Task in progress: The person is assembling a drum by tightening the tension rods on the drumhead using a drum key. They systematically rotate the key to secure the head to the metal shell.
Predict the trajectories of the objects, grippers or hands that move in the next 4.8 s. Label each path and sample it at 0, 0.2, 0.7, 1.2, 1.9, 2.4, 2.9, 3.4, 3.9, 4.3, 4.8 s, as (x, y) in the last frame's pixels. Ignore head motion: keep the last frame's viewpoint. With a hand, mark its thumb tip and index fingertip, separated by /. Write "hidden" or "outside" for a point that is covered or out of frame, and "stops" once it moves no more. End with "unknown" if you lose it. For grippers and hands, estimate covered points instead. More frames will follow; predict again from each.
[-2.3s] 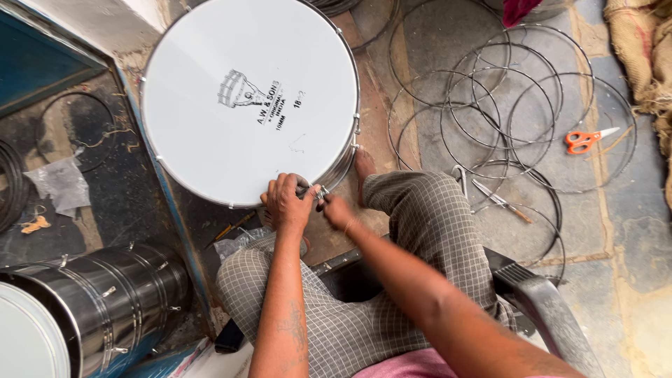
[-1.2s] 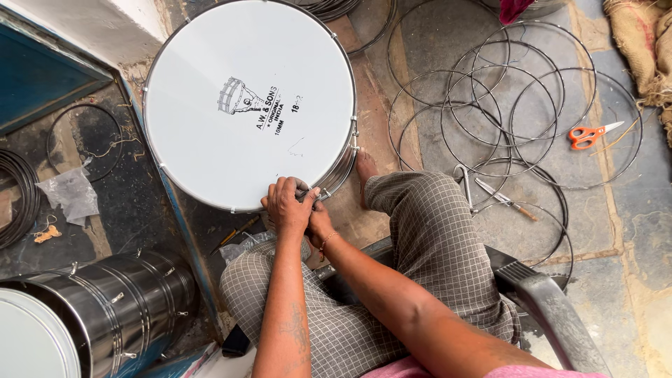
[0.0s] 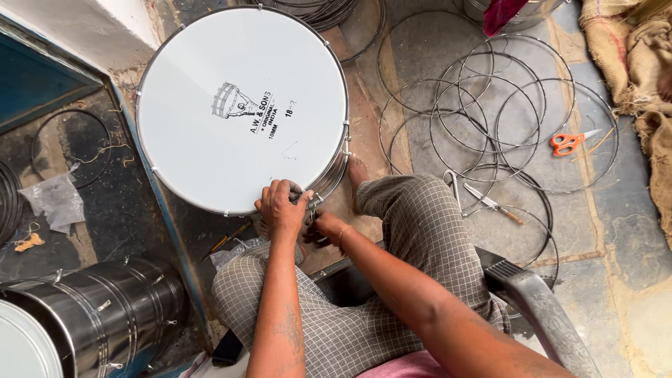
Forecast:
metal drum key: (312, 214) (307, 214) (313, 205) (321, 194) (331, 201) (307, 213) (311, 210) (330, 201) (338, 189) (328, 186) (347, 158)
left hand: (311, 194)/(297, 193) (311, 194)/(296, 193) (311, 195)/(296, 193) (313, 193)/(298, 193) (310, 195)/(296, 193) (310, 194)/(295, 193) (312, 195)/(297, 195) (312, 192)/(296, 192) (176, 176)/(165, 183) (193, 181)/(192, 191) (269, 197)/(271, 209)
right hand: (310, 225)/(306, 226) (295, 214)/(297, 209) (286, 212)/(299, 202) (330, 209)/(324, 204) (324, 208)/(330, 209) (290, 216)/(290, 210) (299, 222)/(307, 214) (343, 214)/(342, 209) (331, 195)/(331, 198) (331, 165)/(335, 165) (347, 134)/(347, 132)

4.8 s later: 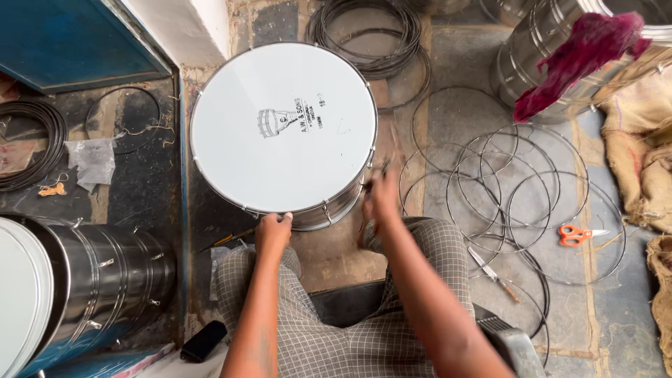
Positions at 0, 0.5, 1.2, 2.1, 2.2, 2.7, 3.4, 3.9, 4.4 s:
metal drum key: (369, 191) (326, 230) (345, 209) (338, 221) (342, 213) (331, 235) (345, 219) (334, 232) (337, 226)
left hand: (288, 207)/(285, 219) (335, 203)/(320, 196) (337, 205)/(323, 200) (334, 204)/(322, 200) (335, 206)/(322, 200) (335, 205)/(325, 194) (336, 208)/(327, 196) (339, 207)/(326, 192) (335, 206)/(327, 190)
right hand: (375, 170)/(374, 169) (316, 226)/(311, 224) (349, 204)/(351, 202) (335, 221)/(333, 223) (343, 214)/(344, 217) (323, 242)/(323, 238) (342, 222)/(343, 220) (328, 241)/(327, 241) (334, 237)/(331, 229)

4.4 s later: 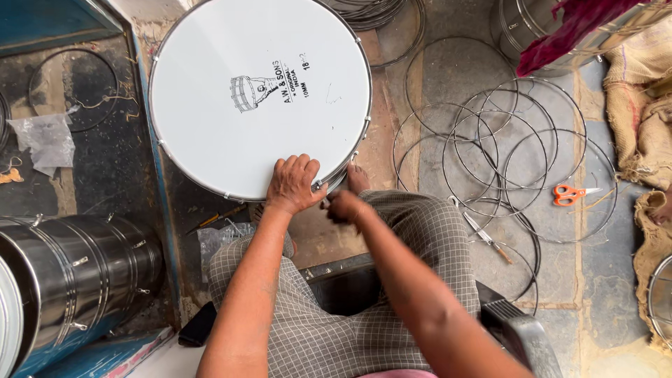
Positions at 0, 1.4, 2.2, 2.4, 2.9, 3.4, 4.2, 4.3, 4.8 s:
metal drum key: (327, 204) (336, 187) (325, 206) (325, 208) (325, 211) (323, 209) (316, 213) (312, 213) (323, 210)
right hand: (323, 216)/(319, 207) (338, 191)/(336, 175) (318, 201)/(311, 198) (335, 184)/(334, 186) (320, 215)/(316, 220) (318, 200)/(312, 202) (310, 217)/(308, 219) (306, 211)/(303, 209) (317, 202)/(317, 205)

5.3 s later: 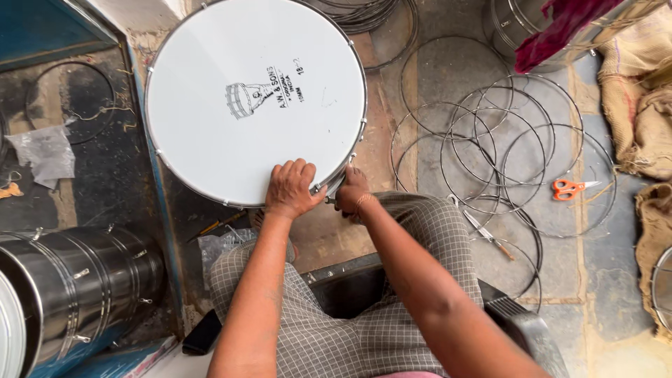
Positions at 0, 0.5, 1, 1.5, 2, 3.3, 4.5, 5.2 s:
metal drum key: (333, 197) (305, 214) (318, 206) (334, 202) (306, 208) (306, 214) (319, 211) (307, 207)
right hand: (329, 204)/(334, 198) (303, 205)/(296, 203) (319, 202)/(314, 206) (326, 210)/(329, 212) (296, 203)/(295, 194) (301, 214)/(298, 209) (317, 218)/(313, 218) (303, 200)/(298, 196)

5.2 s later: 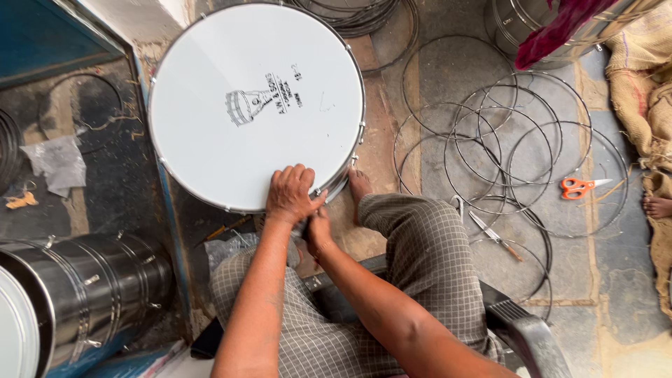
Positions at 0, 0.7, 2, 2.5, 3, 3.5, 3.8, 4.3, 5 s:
steel drum with printed white drumhead: (256, 108) (254, 104) (258, 108) (255, 108) (256, 111) (263, 111) (271, 110) (277, 111) (283, 99)
metal drum key: (313, 214) (329, 204) (329, 194) (313, 215) (321, 211) (339, 211) (349, 202) (358, 190) (371, 158)
left hand: (323, 193)/(309, 181) (323, 189)/(307, 178) (323, 191)/(308, 177) (322, 190)/(307, 177) (323, 191)/(307, 179) (330, 189)/(315, 171) (329, 187)/(320, 158) (319, 176)/(272, 146) (258, 177)/(262, 186)
right hand: (309, 207)/(304, 204) (326, 214)/(332, 221) (332, 204)/(333, 195) (306, 213)/(303, 213) (317, 206)/(312, 212) (334, 218)/(342, 219) (348, 210)/(349, 177) (348, 191)/(351, 174) (372, 135)/(374, 138)

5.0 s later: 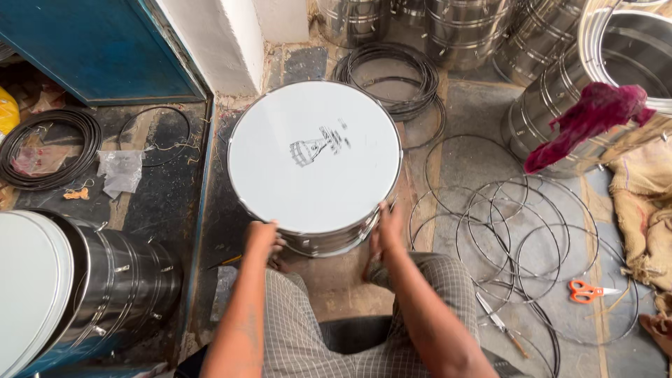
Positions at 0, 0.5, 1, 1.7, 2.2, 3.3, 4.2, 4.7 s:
metal drum key: (378, 223) (351, 244) (313, 271) (350, 259) (313, 269) (317, 265) stops
left hand: (276, 220)/(277, 229) (320, 205)/(306, 202) (336, 244)/(336, 207) (337, 248)/(339, 213) (332, 243)/(336, 207) stops
right hand: (382, 203)/(383, 207) (345, 252)/(344, 251) (304, 269)/(301, 263) (350, 253)/(351, 252) (302, 265)/(298, 263) (302, 261)/(297, 259) (311, 276)/(309, 272) (311, 260)/(311, 258)

